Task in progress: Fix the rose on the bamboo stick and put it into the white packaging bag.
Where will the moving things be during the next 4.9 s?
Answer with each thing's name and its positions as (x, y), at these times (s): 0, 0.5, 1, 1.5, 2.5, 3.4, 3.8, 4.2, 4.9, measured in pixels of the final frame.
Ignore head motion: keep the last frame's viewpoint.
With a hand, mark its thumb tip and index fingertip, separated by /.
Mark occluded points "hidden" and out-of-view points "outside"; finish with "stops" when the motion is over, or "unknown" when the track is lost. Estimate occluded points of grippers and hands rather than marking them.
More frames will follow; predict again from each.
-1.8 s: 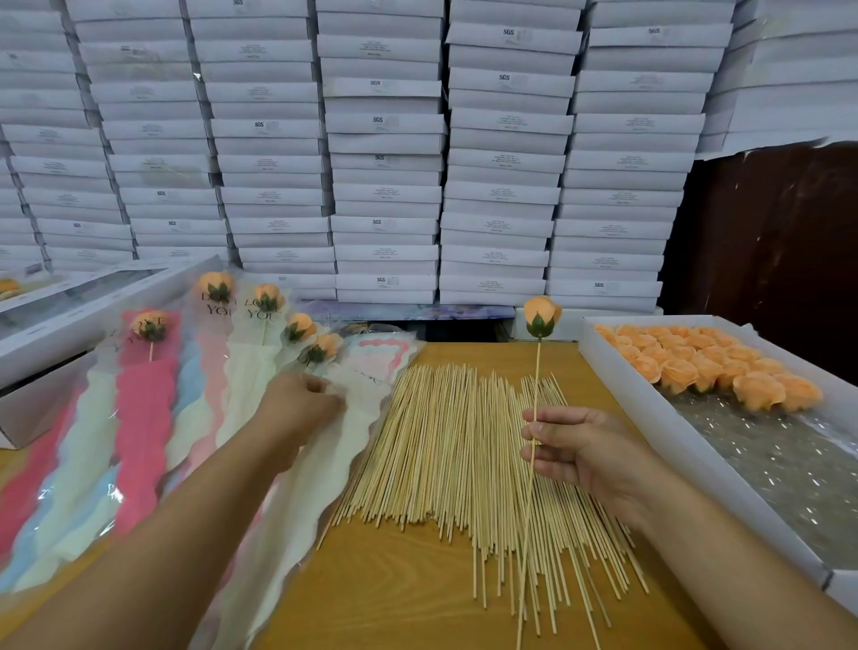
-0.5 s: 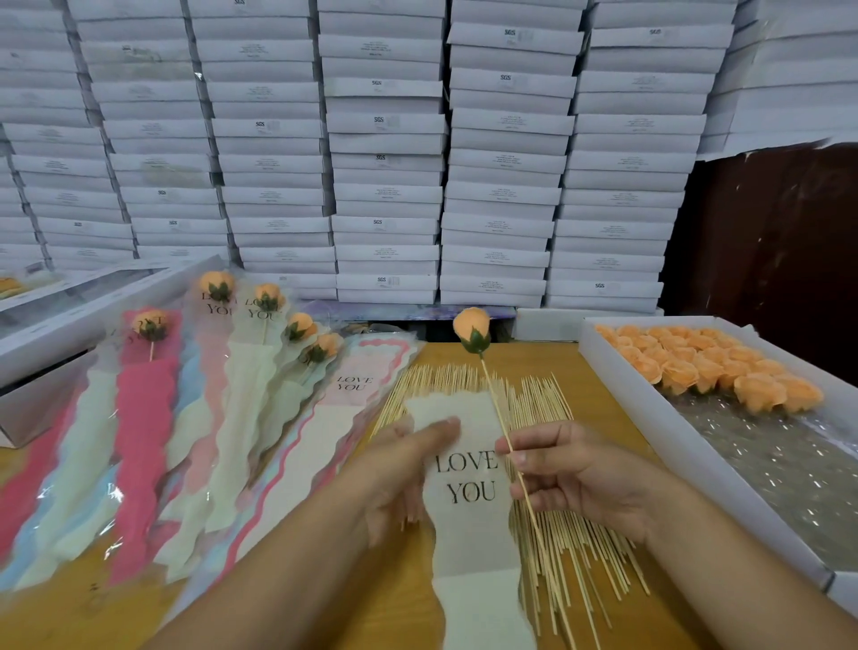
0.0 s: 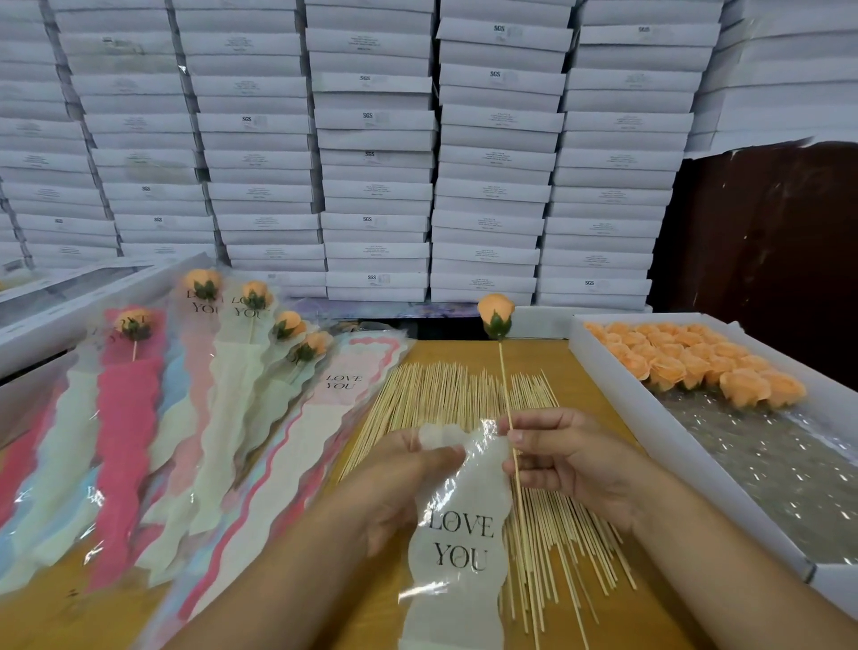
orange rose on bamboo stick: (515, 456) (526, 452) (533, 422) (505, 388) (617, 316) (562, 337) (587, 336) (550, 340) (616, 316)
white LOVE YOU packaging bag: (456, 576) (462, 593) (475, 599) (484, 581) (449, 591) (453, 591) (456, 592) (460, 590) (458, 599)
left hand: (462, 455)/(467, 453) (472, 459)/(482, 481) (508, 525)/(506, 507) (486, 467)/(492, 473) (499, 498)/(490, 477) (493, 489)/(486, 471) (489, 486)/(485, 470) (489, 480)/(485, 468) (493, 495)/(488, 480)
right hand: (505, 445)/(489, 431) (519, 417)/(508, 404) (535, 396)/(532, 381) (486, 432)/(483, 421) (578, 358)/(574, 350) (537, 382)/(530, 374) (563, 369)/(557, 360) (530, 387)/(525, 378) (582, 355)/(578, 349)

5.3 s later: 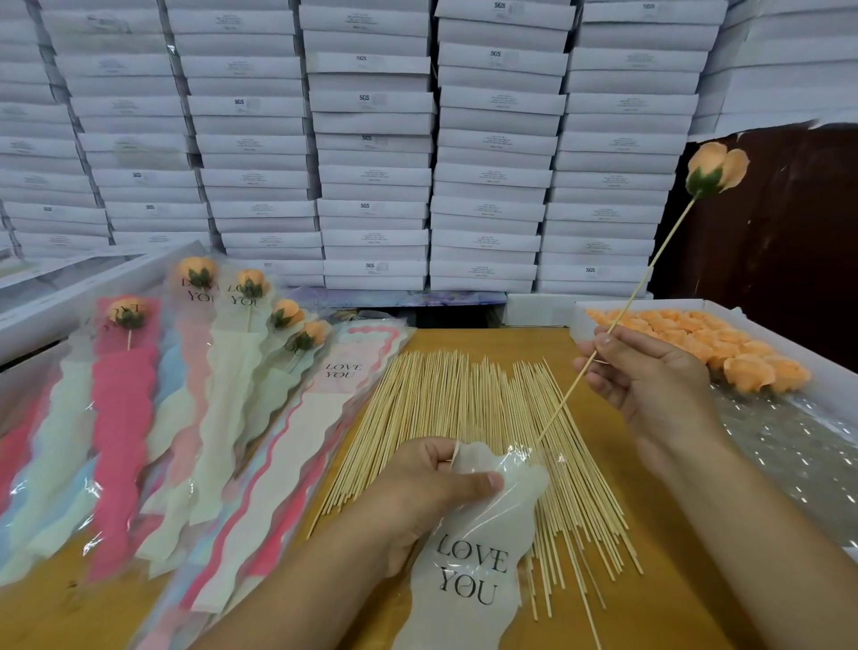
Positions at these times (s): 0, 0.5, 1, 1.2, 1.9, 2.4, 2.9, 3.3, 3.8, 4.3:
orange rose on bamboo stick: (627, 304) (627, 299) (587, 322) (579, 319) (581, 296) (592, 284) (577, 292) (575, 295) (559, 296) (592, 285)
right hand: (593, 337)/(589, 331) (588, 340)/(585, 332) (561, 355)/(555, 347) (550, 362)/(544, 354) (536, 369)/(532, 359) (540, 366)/(535, 356) (528, 372)/(522, 364) (528, 373)/(524, 364) (514, 385)/(508, 375) (534, 367)/(530, 358)

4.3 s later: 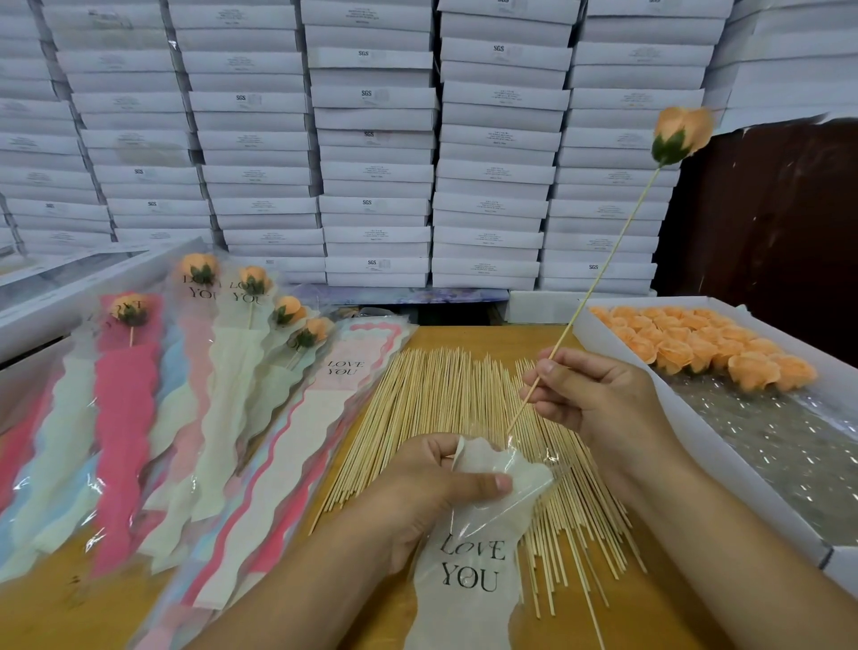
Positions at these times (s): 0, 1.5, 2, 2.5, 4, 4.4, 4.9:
orange rose on bamboo stick: (597, 281) (548, 318) (597, 295) (610, 283) (544, 308) (557, 306) (606, 282)
left hand: (513, 495)/(501, 464) (507, 450)/(525, 474) (506, 468)/(513, 464) (478, 448)/(494, 442) (487, 446)/(475, 426) stops
right hand: (537, 364)/(533, 355) (503, 401)/(499, 400) (539, 371)/(532, 367) (536, 371)/(529, 367) (504, 401)/(498, 399) (519, 387)/(512, 386) (551, 365)/(543, 363)

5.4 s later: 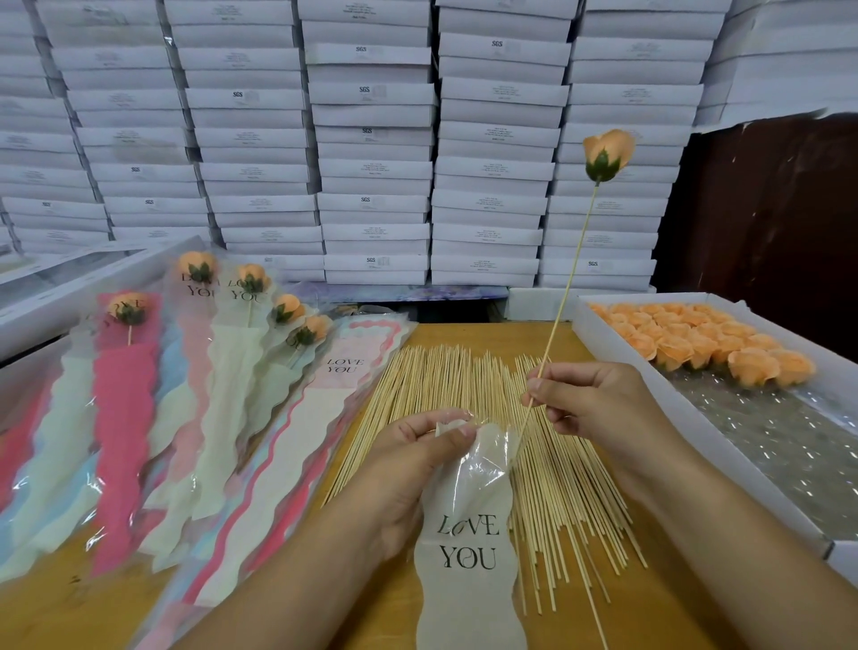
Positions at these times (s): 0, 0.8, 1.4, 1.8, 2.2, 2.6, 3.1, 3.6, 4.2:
orange rose on bamboo stick: (563, 300) (537, 321) (513, 327) (474, 376) (496, 381) (483, 443) (493, 463) (488, 500) (488, 516)
left hand: (479, 435)/(474, 419) (502, 469)/(481, 425) (502, 474)/(479, 428) (490, 455)/(471, 416) (498, 471)/(480, 427) (490, 455)/(475, 410) (499, 474)/(486, 427) (489, 461)/(484, 425) (494, 475)/(482, 432)
right hand: (528, 383)/(522, 390) (496, 403)/(495, 410) (501, 335)/(495, 349) (459, 390)/(456, 395) (492, 310)/(486, 311) (471, 367)/(462, 374) (480, 337)/(474, 354) (465, 392)/(461, 402) (485, 357)/(470, 357)

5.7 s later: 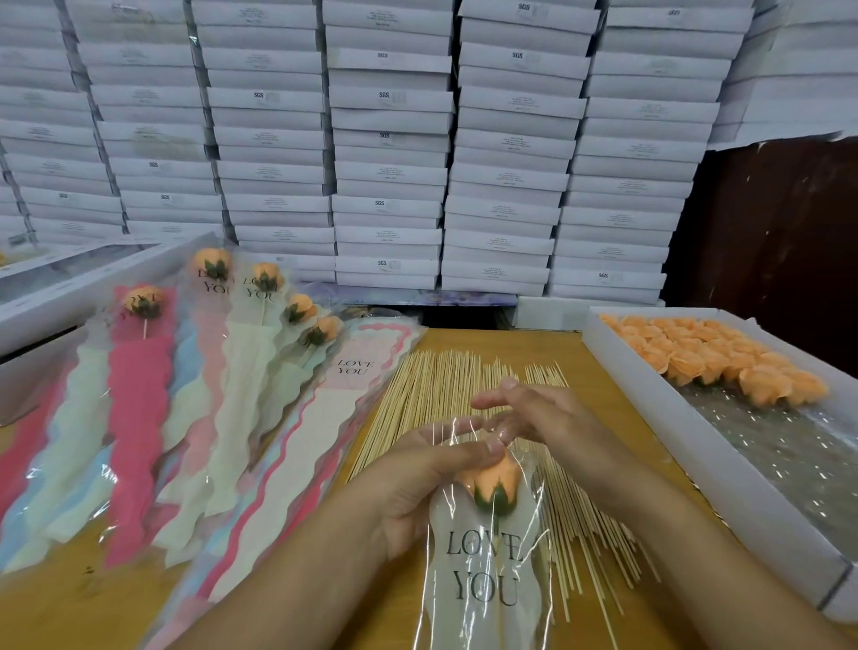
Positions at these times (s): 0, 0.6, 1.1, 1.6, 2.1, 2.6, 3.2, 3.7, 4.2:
orange rose on bamboo stick: (499, 570) (493, 562) (495, 539) (532, 464) (539, 453) (496, 428) (535, 399) (539, 389) (538, 384)
white LOVE YOU packaging bag: (485, 587) (485, 578) (499, 575) (518, 518) (528, 511) (494, 484) (511, 454) (512, 446) (514, 440)
left hand: (502, 462)/(493, 433) (484, 440)/(469, 416) (433, 393)/(437, 395) (523, 499)/(527, 486) (545, 512)/(550, 503) (511, 457)/(512, 451) (538, 501)/(534, 499) (529, 497)/(524, 486) (531, 507)/(527, 496)
right hand: (501, 372)/(467, 402) (506, 392)/(497, 396) (461, 493)/(444, 465) (514, 402)/(514, 404) (524, 386)/(528, 380) (495, 420)/(485, 410) (527, 392)/(526, 396) (519, 406)/(510, 398) (532, 382)/(515, 393)

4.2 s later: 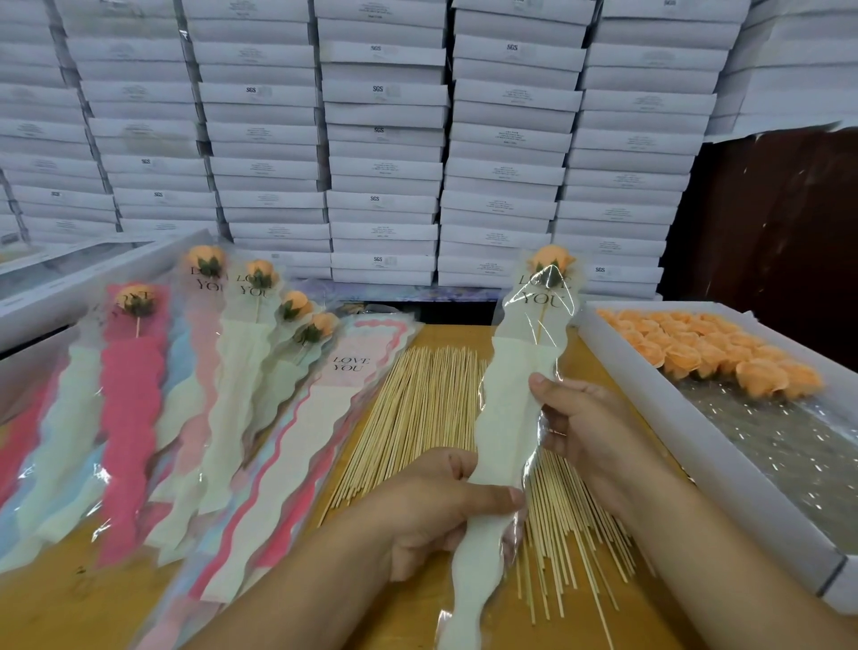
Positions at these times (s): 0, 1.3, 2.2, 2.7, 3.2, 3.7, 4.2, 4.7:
orange rose on bamboo stick: (531, 379) (203, 259) (157, 344) stops
white LOVE YOU packaging bag: (507, 436) (204, 303) (152, 366) stops
left hand: (525, 503)/(522, 491) (230, 344)/(223, 348) (181, 405)/(141, 393) (250, 358)/(242, 344) (496, 467)/(479, 428) (496, 477)/(488, 439) stops
right hand: (527, 378)/(510, 388) (539, 372)/(512, 382) (535, 376)/(512, 381) (536, 376)/(512, 381) (539, 381)/(518, 387) (560, 359)/(539, 356) (750, 371)/(770, 347) (757, 394)/(746, 396)

